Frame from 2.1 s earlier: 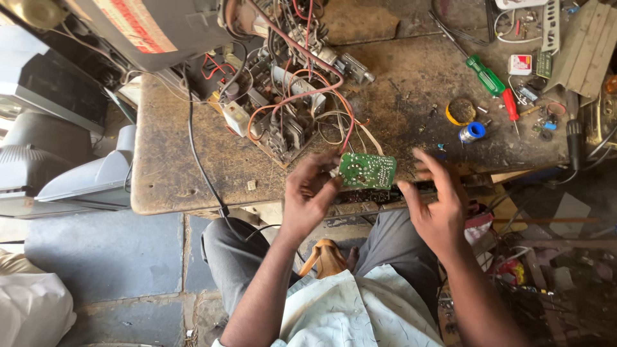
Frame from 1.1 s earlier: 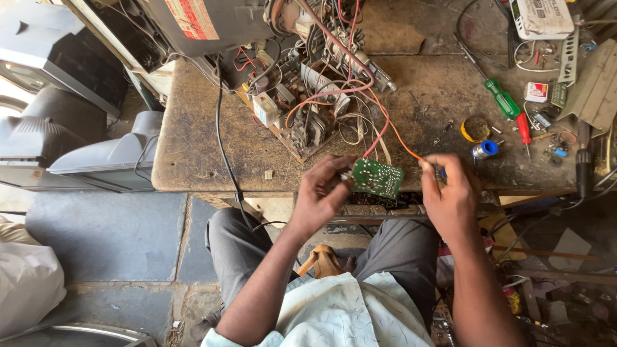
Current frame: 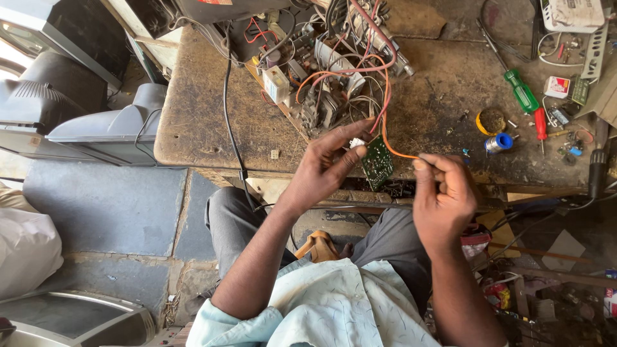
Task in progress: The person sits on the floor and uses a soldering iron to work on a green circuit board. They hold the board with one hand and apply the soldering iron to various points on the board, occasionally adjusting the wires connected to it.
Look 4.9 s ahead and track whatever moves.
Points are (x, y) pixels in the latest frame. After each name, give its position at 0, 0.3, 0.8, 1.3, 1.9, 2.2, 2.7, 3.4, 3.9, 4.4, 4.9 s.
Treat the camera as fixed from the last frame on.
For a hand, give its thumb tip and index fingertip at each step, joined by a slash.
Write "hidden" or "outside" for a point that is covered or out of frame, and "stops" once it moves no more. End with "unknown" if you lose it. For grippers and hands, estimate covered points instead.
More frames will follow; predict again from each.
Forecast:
green circuit board: (377, 162) (377, 163) (379, 155) (370, 154) (373, 151) (367, 140) (367, 135) (371, 149) (367, 149) stops
orange wire: (387, 106) (373, 92) (358, 84) (353, 94) (366, 87) (369, 90) (369, 86) (359, 91) stops
round yellow flux tin: (491, 121) (491, 121) (491, 121) (491, 121) (482, 118) (415, 157) (405, 163) (487, 163) (494, 161) (501, 159) (501, 159)
small light-blue piece: (466, 151) (466, 151) (466, 151) (466, 151) (466, 151) (466, 151) (466, 151) (466, 151) (441, 158) (417, 165) (417, 150)
left hand: (366, 150)/(371, 119) (369, 157)/(377, 141) (351, 144)/(359, 135) (349, 159)/(354, 142) (374, 159)/(377, 149) (387, 165)/(390, 154) (388, 160)/(391, 150) (364, 154)/(364, 145) (342, 151)/(343, 144) (341, 158)/(340, 151) (340, 162)/(338, 153)
right hand: (419, 161)/(424, 158) (377, 157)/(384, 153) (365, 171)/(391, 139) (487, 138)/(529, 123) (463, 130)/(497, 104) (401, 172)/(443, 136) (388, 175)/(421, 144) (472, 155)/(494, 145) (473, 150)/(473, 147) (423, 170)/(424, 162) (420, 153)/(422, 146)

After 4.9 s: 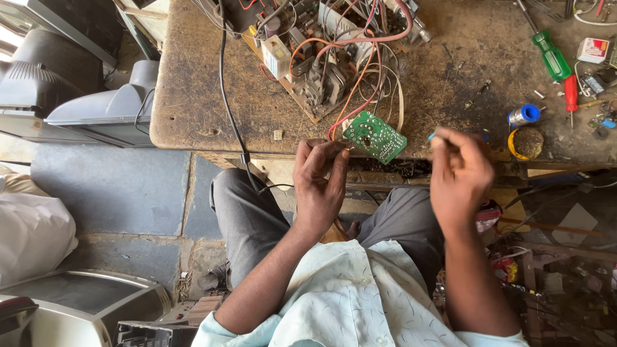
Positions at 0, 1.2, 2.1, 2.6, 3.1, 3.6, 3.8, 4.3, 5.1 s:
green circuit board: (375, 137) (385, 133) (387, 131) (386, 131) (386, 131) (390, 136) (389, 130) (377, 128) (376, 131)
orange wire: (366, 66) (373, 65) (377, 60) (379, 59) (382, 57) (383, 58) (383, 48) (390, 37) (385, 41)
small light-blue piece: (432, 137) (445, 125) (445, 125) (445, 125) (445, 125) (445, 125) hidden hidden hidden
left hand: (347, 153)/(344, 143) (358, 148)/(362, 139) (364, 142)/(371, 137) (366, 143)/(373, 138) (369, 149)/(371, 140) (373, 148)/(375, 140) (371, 142)/(374, 131) (364, 135)/(371, 129) (367, 147)/(371, 130)
right hand: (435, 140)/(438, 131) (378, 159)/(408, 136) (380, 159)/(408, 134) (379, 159)/(405, 135) (375, 158)/(400, 135) (388, 150)/(398, 129) (388, 143)/(396, 121) (377, 138)/(374, 127) (382, 134)/(383, 115)

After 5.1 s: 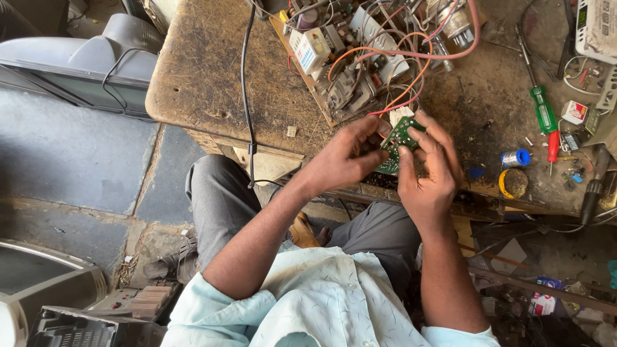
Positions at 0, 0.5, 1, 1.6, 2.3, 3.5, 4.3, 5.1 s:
left hand: (385, 156)/(392, 141) (383, 134)/(390, 137) (385, 132)/(389, 137) (385, 137)/(392, 137) (393, 146)/(390, 132) (390, 145)/(386, 134) (387, 147)/(383, 137) (386, 147)/(386, 139)

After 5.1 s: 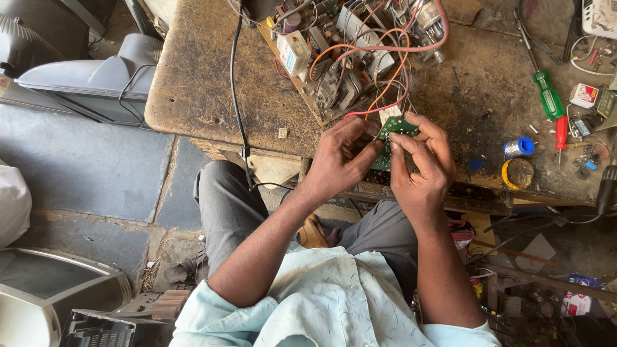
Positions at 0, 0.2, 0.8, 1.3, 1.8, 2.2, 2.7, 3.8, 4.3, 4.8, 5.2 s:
green circuit board: (393, 138) (390, 140) (390, 143) (390, 143) (391, 154) (393, 148) (394, 150) (391, 151) stops
orange wire: (406, 53) (406, 53) (406, 54) (403, 54) (402, 71) (409, 59) stops
soldering iron: (610, 174) (610, 174) (610, 174) (610, 174) (610, 174) (610, 188) hidden (438, 170) (435, 170) (424, 174) (421, 175)
right hand: (394, 144)/(394, 134) (395, 145)/(395, 135) (395, 144)/(397, 134) (430, 150)/(445, 134) (584, 220)/(609, 229) (598, 217)/(607, 220) unknown

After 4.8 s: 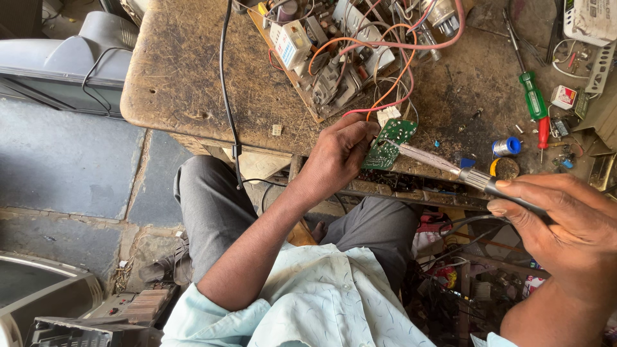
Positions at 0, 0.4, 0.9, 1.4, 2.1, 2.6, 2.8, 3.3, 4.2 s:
soldering iron: (474, 179) (470, 180) (481, 178) (480, 181) (483, 184) (486, 185) (487, 186) (585, 203) outside
right hand: (494, 200)/(504, 183) (488, 205)/(499, 187) (492, 200)/(503, 184) (485, 207)/(496, 193) (478, 211)/(490, 203) (478, 210)/(490, 204) (479, 210)/(491, 203) (583, 238)/(584, 236) (580, 198)/(596, 198)

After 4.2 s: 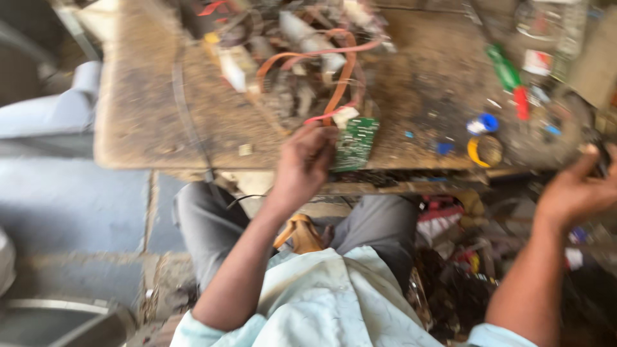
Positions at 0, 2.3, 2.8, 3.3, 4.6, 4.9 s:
green circuit board: (355, 145) hidden hidden (385, 99) (406, 95) (410, 92)
orange wire: (351, 58) hidden hidden hidden (402, 18) (408, 8)
left hand: (330, 143)/(335, 136) (379, 123)/(369, 109) (364, 117)/(362, 102) (350, 121)/(354, 97) (383, 95)/(385, 92) (390, 93)/(392, 88)

